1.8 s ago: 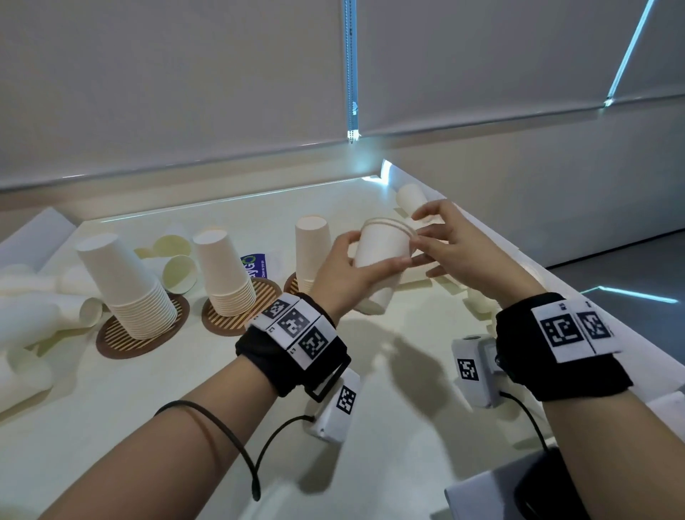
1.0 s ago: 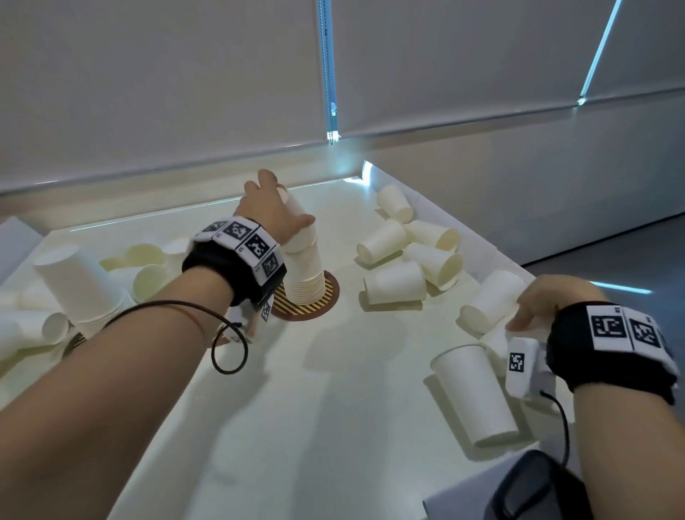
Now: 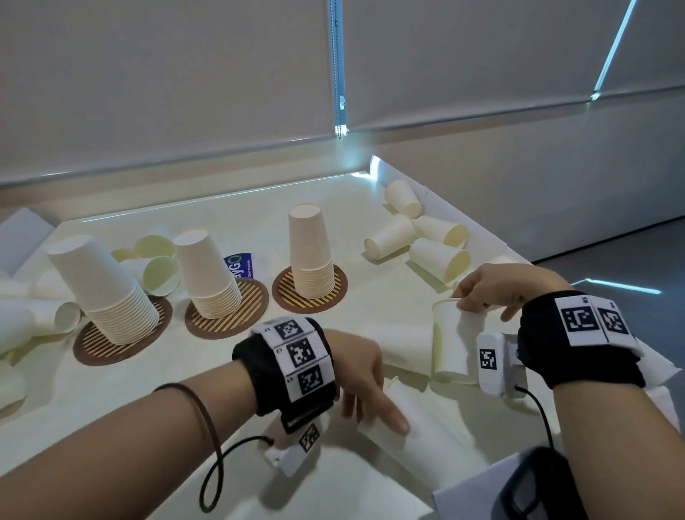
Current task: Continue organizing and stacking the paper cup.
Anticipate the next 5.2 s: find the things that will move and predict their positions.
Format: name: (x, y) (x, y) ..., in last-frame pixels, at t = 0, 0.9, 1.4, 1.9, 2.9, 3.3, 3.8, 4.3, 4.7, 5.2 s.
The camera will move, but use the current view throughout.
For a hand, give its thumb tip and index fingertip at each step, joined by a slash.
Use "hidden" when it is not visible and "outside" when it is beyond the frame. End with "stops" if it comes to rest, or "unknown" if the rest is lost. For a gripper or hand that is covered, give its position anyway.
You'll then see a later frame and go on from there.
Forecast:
white paper cup: (417, 434) (422, 309) (396, 295) (362, 203) hidden hidden hidden hidden hidden hidden
white paper cup: (458, 339) (390, 261) hidden hidden hidden hidden hidden hidden hidden hidden
white paper cup: (405, 345) (405, 345) (405, 345) (405, 345) (357, 324) (358, 238) (276, 165) hidden hidden hidden
white paper cup: hidden hidden hidden hidden (462, 295) (382, 224) hidden hidden hidden hidden
white paper cup: (439, 259) (439, 259) (439, 259) (439, 259) (439, 259) (435, 258) (430, 257) (428, 255) (412, 239) (389, 209)
left hand: (406, 424)/(374, 417) (413, 254)/(393, 264) (386, 229)/(378, 251) (349, 177)/(316, 178) (350, 359)/(363, 316) (374, 265)/(342, 232) (301, 144)/(279, 122) (349, 206)/(336, 173) (408, 254)/(390, 221) (390, 209)/(375, 182)
right hand: (461, 304)/(456, 304) (417, 264)/(417, 278) (365, 260)/(373, 249) (412, 230)/(423, 218) (481, 283)/(472, 265) (385, 218)/(379, 217) (423, 242)/(426, 238) (444, 255)/(469, 244) (422, 207)/(422, 214) (445, 232)/(465, 231)

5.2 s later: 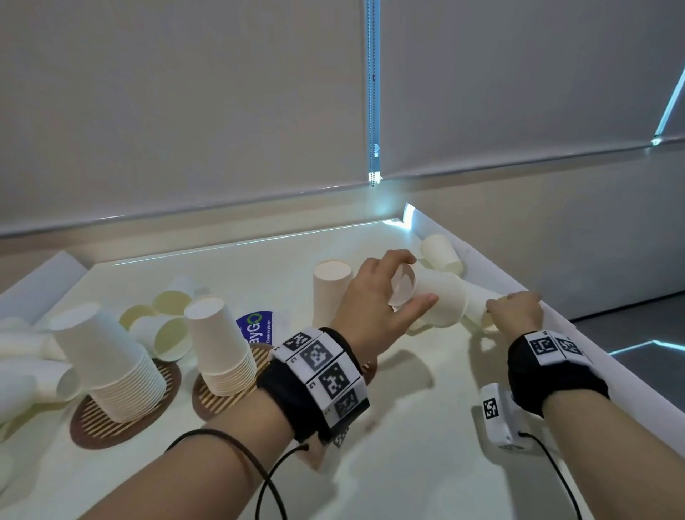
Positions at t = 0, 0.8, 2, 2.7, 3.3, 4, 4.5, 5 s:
white paper cup: (433, 293) (344, 228) (360, 200) (316, 206) (338, 282) hidden hidden hidden
white paper cup: (441, 254) (441, 254) (439, 253) (428, 250) (409, 199) (329, 277) hidden hidden
left hand: (435, 293)/(415, 258) (342, 181)/(326, 159) (358, 176)/(345, 187) (314, 181)/(306, 189) (366, 291)/(346, 232) (144, 336)/(147, 326) (199, 336)/(195, 322) (179, 323)/(180, 317)
right hand: (495, 304)/(520, 303) (426, 251)/(436, 265) (449, 263)/(466, 250) (426, 259)/(451, 246) (387, 172)/(419, 183) (295, 295)/(321, 239) (187, 353)/(211, 286) (217, 337)/(225, 289)

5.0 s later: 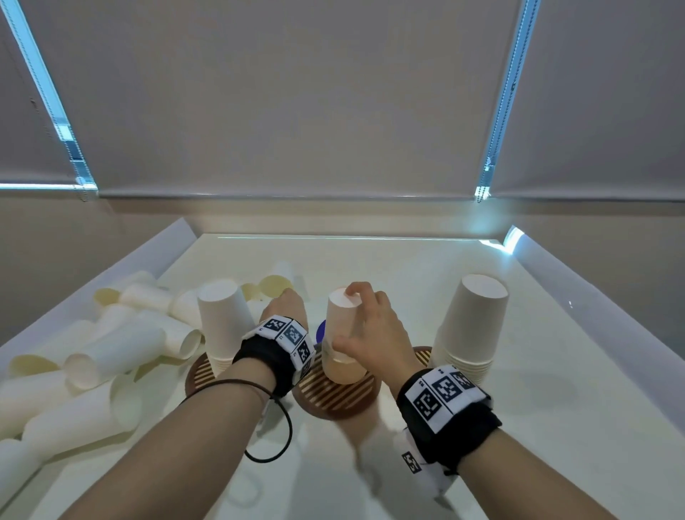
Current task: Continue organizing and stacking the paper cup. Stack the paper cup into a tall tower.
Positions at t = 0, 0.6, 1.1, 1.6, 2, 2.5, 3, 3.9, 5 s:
white paper cup: hidden (302, 264) (240, 409) (250, 410) (221, 339) (211, 261) hidden hidden hidden
white paper cup: hidden hidden hidden hidden hidden hidden outside outside (188, 490)
left hand: (290, 312)/(289, 305) (261, 222)/(269, 241) unknown
right hand: (333, 337)/(345, 290) (284, 293)/(318, 218) (230, 464)/(240, 363) (244, 460)/(247, 370) (212, 381)/(243, 303) (184, 250)/(212, 190) (151, 327)/(177, 264) outside (211, 412)/(196, 424)

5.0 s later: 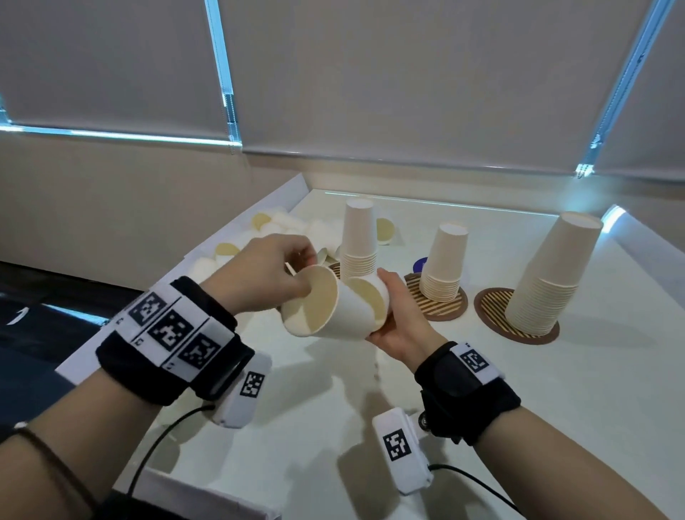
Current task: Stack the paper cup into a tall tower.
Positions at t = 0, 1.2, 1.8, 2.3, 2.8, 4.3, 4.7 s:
white paper cup: (367, 300) (363, 214) hidden hidden hidden hidden hidden
white paper cup: (285, 266) (285, 266) (340, 262) (368, 282) (395, 278) hidden hidden
white paper cup: hidden (254, 249) (254, 249) (254, 249) (254, 249) (254, 249) (290, 252)
left hand: (309, 278)/(314, 274) (256, 309)/(237, 280) (341, 281)/(333, 229) (319, 235)/(312, 233) (314, 274)/(295, 263) unknown
right hand: (373, 268)/(358, 279) (346, 240)/(371, 222) (326, 256)/(345, 251) (377, 256)/(376, 266) (396, 254)/(407, 256) (405, 223)/(423, 198) (328, 294)/(325, 271)

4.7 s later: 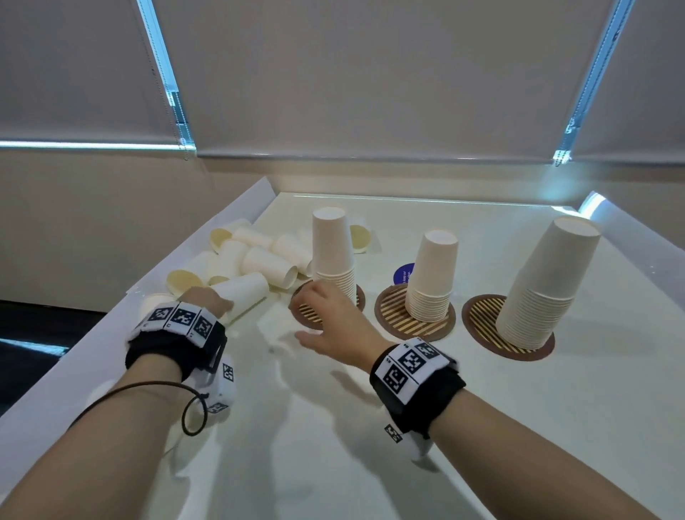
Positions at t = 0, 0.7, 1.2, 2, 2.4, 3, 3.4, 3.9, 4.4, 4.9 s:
white paper cup: (241, 294) (280, 373) (281, 402) (367, 271) (466, 213) (434, 259) hidden hidden hidden hidden
white paper cup: hidden (169, 412) (204, 349) hidden hidden hidden hidden hidden hidden hidden
white paper cup: hidden (131, 491) (131, 491) (131, 491) (131, 491) (136, 485) (219, 393) (247, 400) (246, 410) (293, 350)
white paper cup: hidden hidden hidden hidden hidden hidden hidden outside (134, 467) (230, 331)
left hand: (228, 302)/(211, 308) (187, 372)/(168, 351) (160, 323)/(188, 312) (324, 300)/(324, 279) (188, 451)/(157, 426) (157, 410)/(156, 413) (189, 361)/(204, 356) outside/(70, 465) (107, 499)/(112, 447) (195, 293)/(224, 298)
right hand: (296, 331)/(291, 303) (289, 376)/(290, 319) (295, 381)/(294, 325) (319, 264)/(358, 239) (421, 224)/(474, 204) (404, 282)/(454, 273) (184, 479)/(203, 360) (251, 461)/(255, 392) (254, 471)/(252, 399) (285, 402)/(296, 331)

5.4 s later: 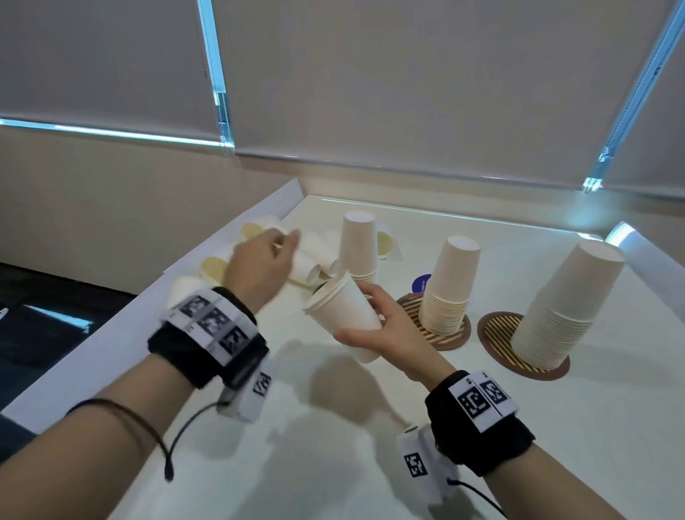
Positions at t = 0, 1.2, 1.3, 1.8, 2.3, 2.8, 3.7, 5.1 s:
wide stack of paper cups: (567, 306) (567, 306) (567, 306) (567, 306) (557, 302) (595, 273) (613, 253) (613, 253)
short stack of paper cups: (449, 286) (449, 286) (449, 286) (460, 277) (460, 281) (469, 272) (441, 269) (628, 319)
round brown slatted coaster: (522, 345) (522, 345) (522, 345) (522, 345) (528, 340) (566, 310) (578, 295) (578, 295)
round brown slatted coaster: (436, 323) (436, 323) (436, 323) (436, 323) (436, 323) (445, 327) (435, 320) (575, 376)
white paper cup: (345, 313) (480, 227) (487, 214) (465, 249) hidden hidden hidden hidden
left hand: (295, 233)/(290, 246) (424, 203)/(438, 235) (432, 207)/(446, 240) (450, 285)/(424, 248) (474, 295)/(447, 263) (488, 286)/(461, 264) (464, 281)/(431, 259) (568, 322)/(531, 333)
right hand: (334, 337)/(343, 284) (459, 211)/(531, 176) (465, 193)/(530, 157) (439, 251)/(479, 199) (525, 306)/(578, 294) (565, 282)/(609, 269) (488, 298)/(510, 268) (587, 316)/(625, 303)

